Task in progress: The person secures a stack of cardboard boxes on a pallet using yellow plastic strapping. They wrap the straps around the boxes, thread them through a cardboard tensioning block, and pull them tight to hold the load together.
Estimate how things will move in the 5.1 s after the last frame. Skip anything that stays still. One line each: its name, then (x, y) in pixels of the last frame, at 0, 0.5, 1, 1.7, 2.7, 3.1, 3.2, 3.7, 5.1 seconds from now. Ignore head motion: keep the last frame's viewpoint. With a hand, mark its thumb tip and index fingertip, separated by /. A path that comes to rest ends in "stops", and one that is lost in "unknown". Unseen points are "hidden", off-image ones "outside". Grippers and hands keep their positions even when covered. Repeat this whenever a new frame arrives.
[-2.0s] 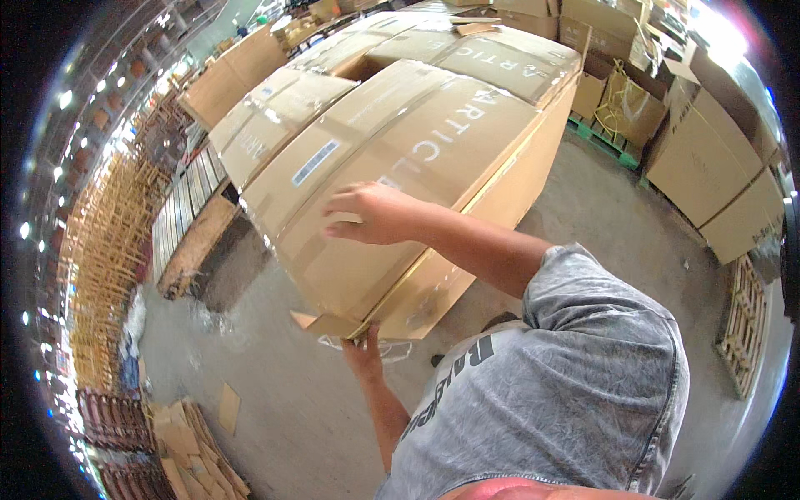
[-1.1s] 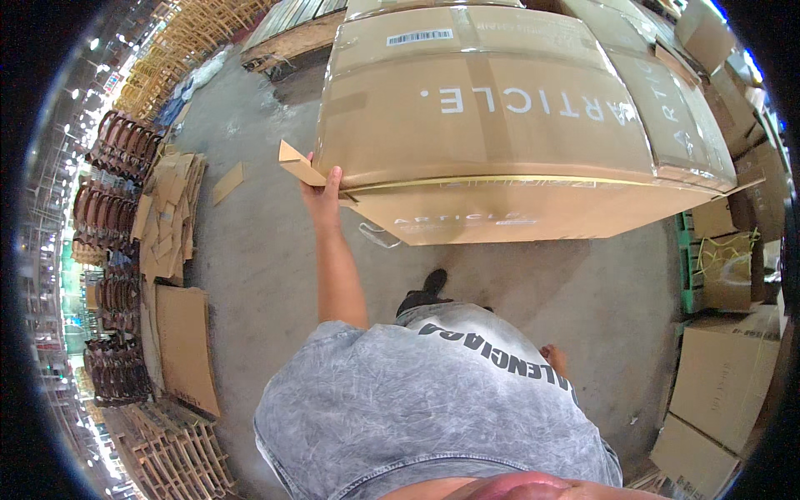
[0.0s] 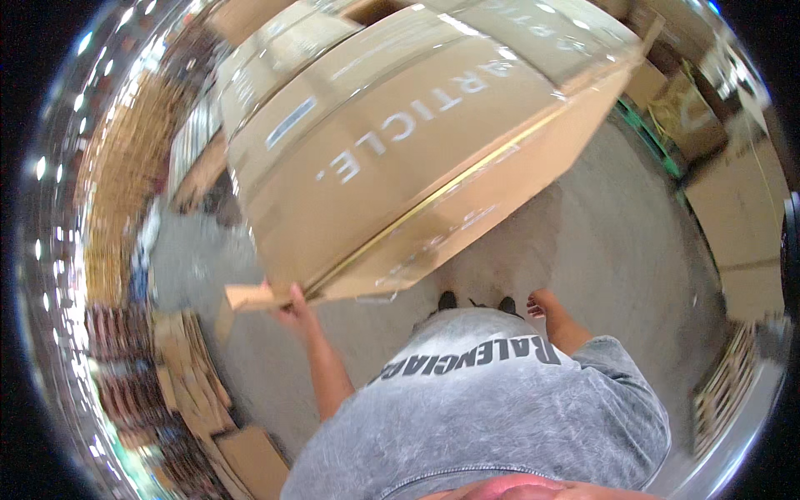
short cardboard corner protector: (256, 296) (271, 285) (271, 285) (271, 285) (271, 285) (271, 285) (271, 285) (271, 285) hidden
left hand: (291, 280)/(265, 276) (167, 273)/(141, 278) (449, 121)/(427, 97) (578, 18)/(560, 1) (559, 14)/(548, 11) outside outside outside outside
right hand: (525, 292)/(524, 296) (571, 306)/(567, 309) (586, 321)/(582, 325) (627, 280)/(619, 282) (667, 118)/(665, 124) (641, 91)/(641, 95) (633, 80)/(634, 85) (604, 37)/(605, 38) outside

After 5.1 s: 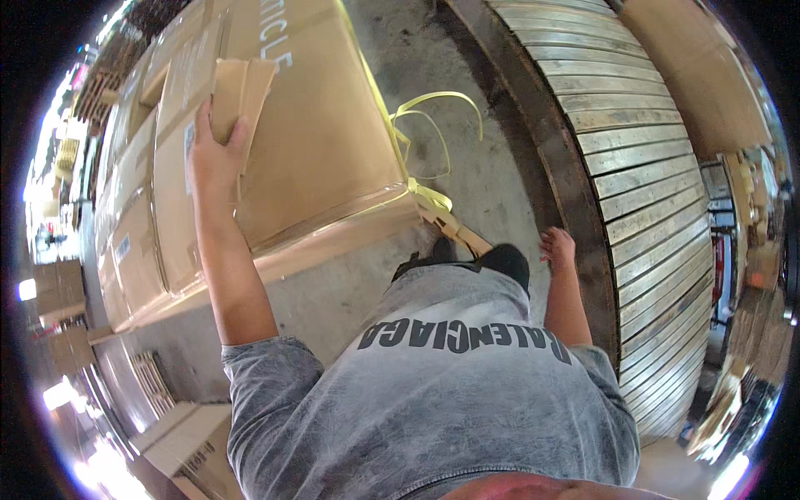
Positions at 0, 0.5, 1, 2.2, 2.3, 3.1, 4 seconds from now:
long folded cardboard strip: (455, 230) (455, 230) (455, 230) (455, 230) (455, 230) (433, 211) (469, 48)
short cardboard corner protector: (232, 100) (216, 146) (208, 167) hidden hidden hidden hidden
left hand: (241, 115)/(207, 95) (239, 129)/(199, 121) (221, 140)/(176, 152) (236, 153)/(182, 162) (241, 157)/(187, 165) (365, 257)/(340, 266) (339, 144)/(328, 148)
right hand: (550, 228)/(547, 228) (470, 156)/(471, 163) (516, 116)/(517, 122) (524, 194)/(524, 197) (521, 199)/(521, 202) (447, 223)/(450, 209) (495, 129)/(475, 114)

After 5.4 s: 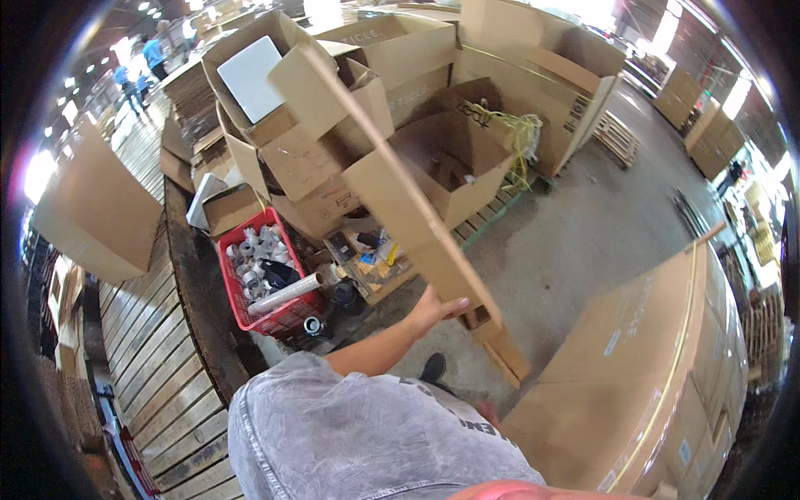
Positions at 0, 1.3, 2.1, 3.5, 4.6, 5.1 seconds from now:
long folded cardboard strip: (406, 219) (490, 65) (475, 127) (451, 97) hidden hidden
left hand: (466, 299)/(458, 278) (376, 61)/(397, 57) (373, 87)/(391, 79) (427, 250)/(425, 256) (577, 436)/(568, 439) outside/(670, 484)
right hand: (492, 394)/(480, 394) (602, 218)/(589, 222) (563, 86)/(566, 83) (525, 319)/(529, 325) outside outside

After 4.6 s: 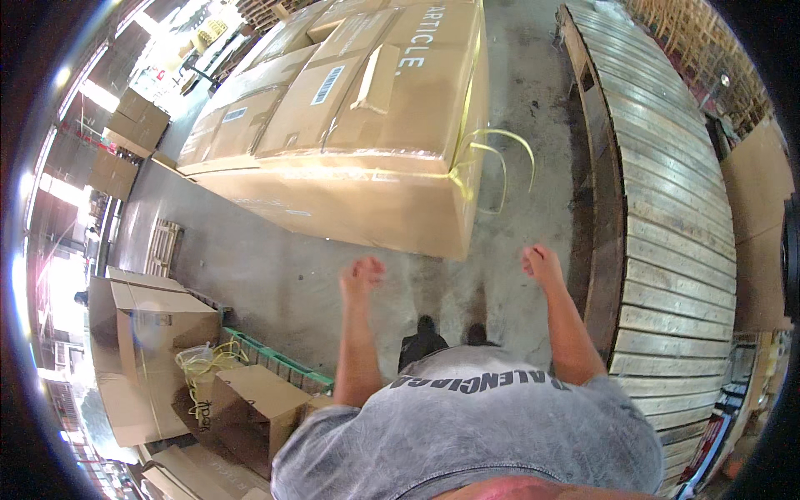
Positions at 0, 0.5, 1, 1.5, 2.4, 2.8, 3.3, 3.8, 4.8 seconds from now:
short cardboard corner protector: (375, 79) (387, 76) (367, 76) (467, 99) (433, 84) (377, 131) (367, 161) (368, 157) (421, 169)
yellow plastic strapping: (460, 169) (460, 169) (460, 169) (460, 169) (432, 175) (437, 172) (443, 172) (427, 175) (453, 184)
left hand: (364, 257)/(374, 259) (400, 107)/(368, 84) (382, 105)/(343, 103) (506, 146)/(468, 122) (387, 167)/(392, 171) (394, 168)/(401, 172) (403, 176)/(404, 186) (362, 188)/(368, 182) (402, 192)/(407, 189)
right hand: (523, 247)/(521, 253) (572, 223)/(567, 228) (545, 75)/(539, 81) (467, 51)/(430, 51) (450, 51)/(439, 40) (391, 110)/(377, 113) (369, 150)/(356, 159) (331, 143)/(322, 140) (416, 156)/(403, 154)

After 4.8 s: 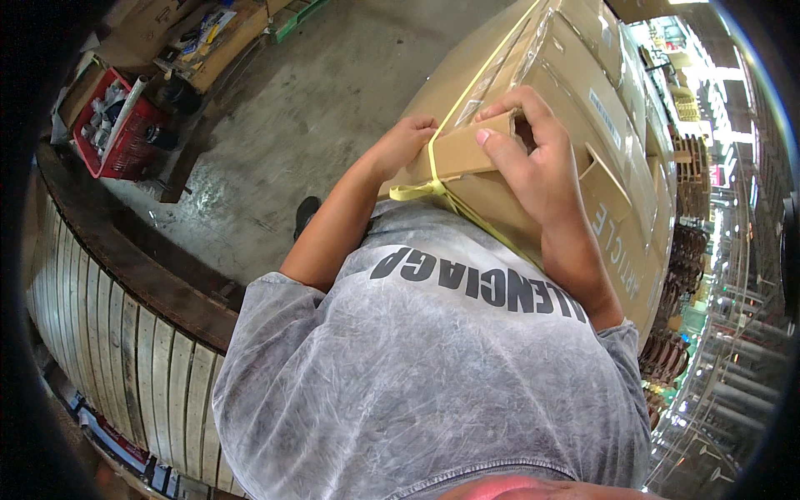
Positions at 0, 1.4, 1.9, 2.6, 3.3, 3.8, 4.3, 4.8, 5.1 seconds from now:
short cardboard corner protector: (465, 147) (445, 165) (445, 165) (445, 165) (445, 165) (445, 165) hidden hidden hidden
short cardboard corner protector: (605, 187) hidden hidden (592, 187) (553, 413) (510, 419) (550, 407) (579, 399) (610, 372)
left hand: (443, 133)/(445, 142) (402, 134)/(431, 129) (327, 221)/(325, 232) (264, 259)/(270, 265) (439, 310)/(426, 306) (503, 381)/(485, 379) (553, 396)/(546, 392) (574, 394)/(572, 392) (601, 363)/(600, 361)
right hand: (487, 136)/(495, 120) (492, 114)/(487, 43) (391, 106)/(410, 41) (576, 199)/(601, 194) (543, 406)/(550, 383) (499, 409)/(500, 393) (529, 407)/(529, 404) (567, 396)/(567, 392) (606, 375)/(606, 366)

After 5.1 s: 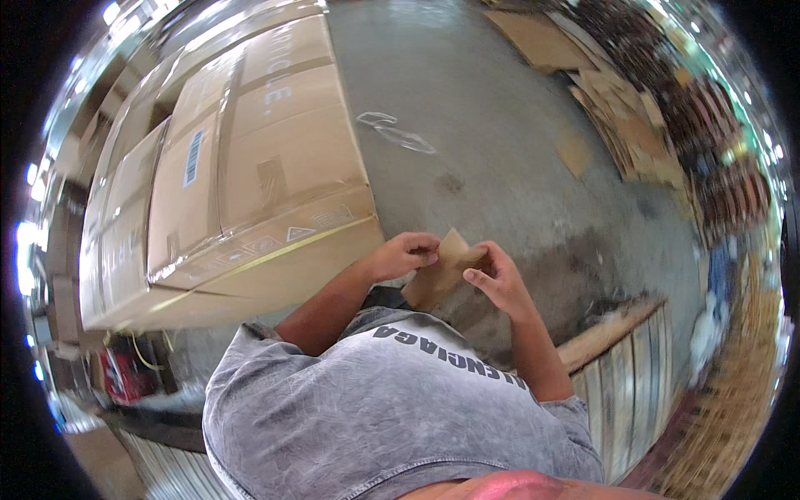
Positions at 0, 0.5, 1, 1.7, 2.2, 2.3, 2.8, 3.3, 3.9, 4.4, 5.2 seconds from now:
short cardboard corner protector: (442, 270) (429, 205) (428, 124) (451, 146) (338, 216) (333, 223) (319, 251) (326, 259) (337, 239) (322, 248) (314, 283)
yellow plastic strapping: (288, 247) (288, 247) (319, 311) (302, 257) (310, 233) (310, 232) (319, 216) (302, 229) (300, 237) (304, 233) (306, 250)
left hand: (438, 263)/(444, 258) (391, 240)/(394, 242) (322, 266)/(328, 255) (327, 241)/(344, 233) (334, 229)/(347, 222) (336, 226)/(348, 221) (339, 213)/(345, 209) (340, 221)/(350, 217) (336, 220)/(349, 223) (332, 221)/(342, 223) (332, 286)/(337, 279)
right hand: (464, 277)/(466, 255) (450, 198)/(446, 199) (437, 127)/(434, 129) (450, 128)/(444, 132) (325, 196)/(326, 174) (321, 204)/(324, 181) (304, 215)/(304, 183) (310, 226)/(308, 199) (329, 213)/(337, 187) (320, 205)/(320, 178) (274, 201)/(223, 180)

